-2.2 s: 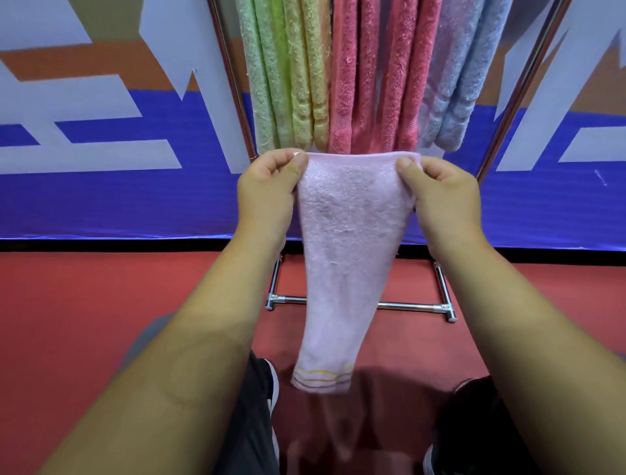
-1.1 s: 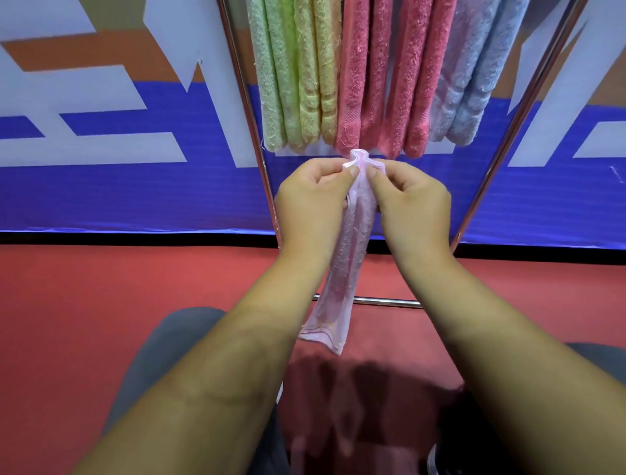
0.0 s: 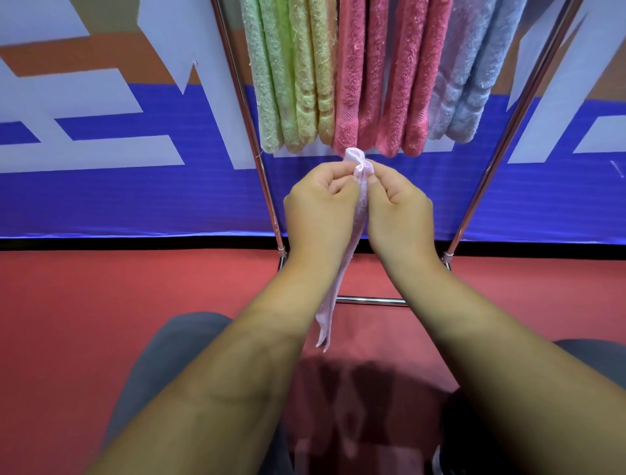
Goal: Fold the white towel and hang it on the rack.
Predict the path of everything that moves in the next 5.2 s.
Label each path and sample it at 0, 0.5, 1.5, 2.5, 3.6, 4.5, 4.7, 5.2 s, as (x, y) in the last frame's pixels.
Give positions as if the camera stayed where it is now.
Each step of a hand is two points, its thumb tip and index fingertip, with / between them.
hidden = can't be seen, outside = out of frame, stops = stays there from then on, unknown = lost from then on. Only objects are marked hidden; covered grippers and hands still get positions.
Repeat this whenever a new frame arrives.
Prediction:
white towel with colored stripes: (348, 245) (349, 255) (347, 236) (391, 239) (363, 276) (384, 256) (385, 256) (390, 250)
left hand: (357, 175)/(362, 168) (355, 181)/(353, 169) (332, 170)/(330, 159) (381, 236)/(379, 220) (343, 192)/(350, 200) (382, 226)/(370, 230) (387, 227)/(379, 229) (385, 232)/(378, 216)
right hand: (373, 171)/(356, 160) (360, 179)/(354, 152) (375, 164)/(364, 163) (418, 149)/(418, 151) (380, 184)/(360, 220) (413, 183)/(406, 185) (418, 183)/(408, 184) (403, 193)/(398, 184)

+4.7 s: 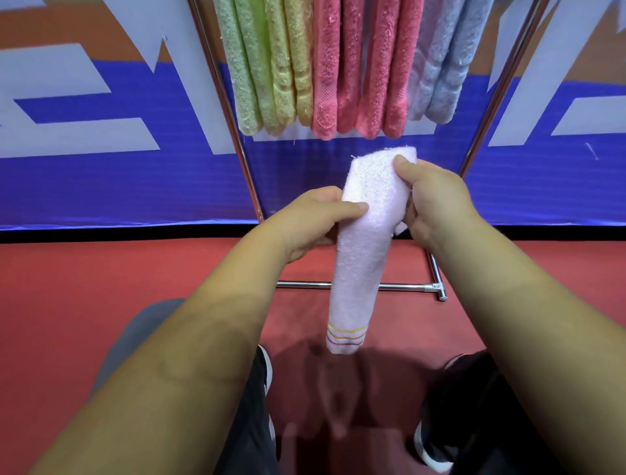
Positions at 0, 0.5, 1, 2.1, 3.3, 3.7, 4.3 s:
white towel with colored stripes: (365, 238) (370, 232) (372, 228) (356, 224) (367, 207) (363, 228) (349, 217)
left hand: (365, 208)/(359, 212) (364, 214)/(357, 198) (358, 213)/(353, 221) (348, 187)/(355, 172) (364, 219)/(364, 216) (363, 210)/(368, 197) (345, 199)/(337, 209)
right hand: (397, 164)/(387, 165) (382, 174)/(377, 165) (388, 172)/(384, 160) (372, 172)/(368, 144) (379, 177)/(391, 139) (397, 166)/(385, 175) (381, 185)/(384, 156)

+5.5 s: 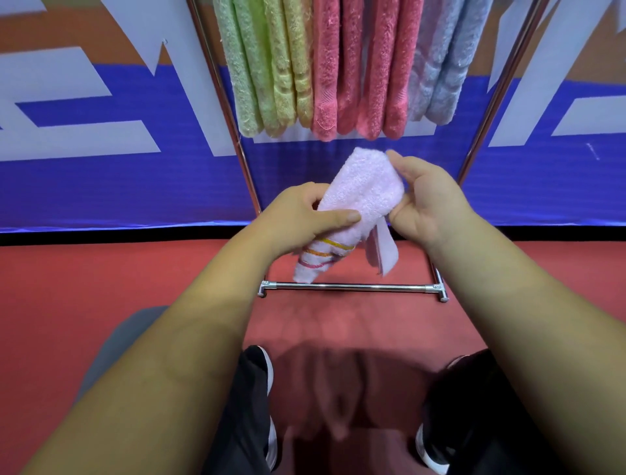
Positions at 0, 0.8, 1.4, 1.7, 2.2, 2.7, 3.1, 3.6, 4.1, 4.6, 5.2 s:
white towel with colored stripes: (358, 198) (356, 203) (366, 178) (369, 214) (377, 204) (405, 187) (436, 120) outside outside outside outside
left hand: (354, 214)/(348, 209) (333, 253)/(316, 250) (349, 191)/(347, 178) (354, 174)/(356, 168) (345, 173)/(353, 156) (348, 162)/(351, 163) (435, 25)/(423, 30) outside outside outside outside
right hand: (385, 162)/(376, 161) (394, 168)/(399, 144) (375, 153)/(364, 145) (388, 185)/(375, 144) (407, 190)/(400, 198) (447, 142)/(442, 149) outside outside outside outside outside

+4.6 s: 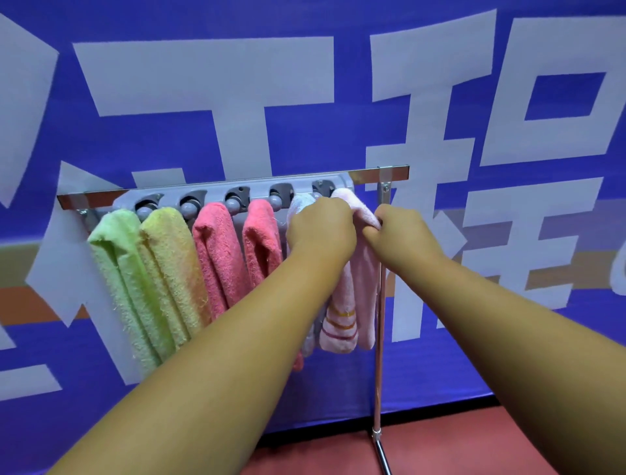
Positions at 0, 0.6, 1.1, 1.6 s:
white towel with colored stripes: (358, 269) (354, 253) stops
left hand: (337, 218)/(338, 211) (354, 292)/(350, 289) (365, 327)/(349, 318) (352, 331)/(343, 322)
right hand: (373, 223)/(376, 230) (369, 270)/(365, 261) (371, 313)/(374, 310) (375, 322)/(374, 330)

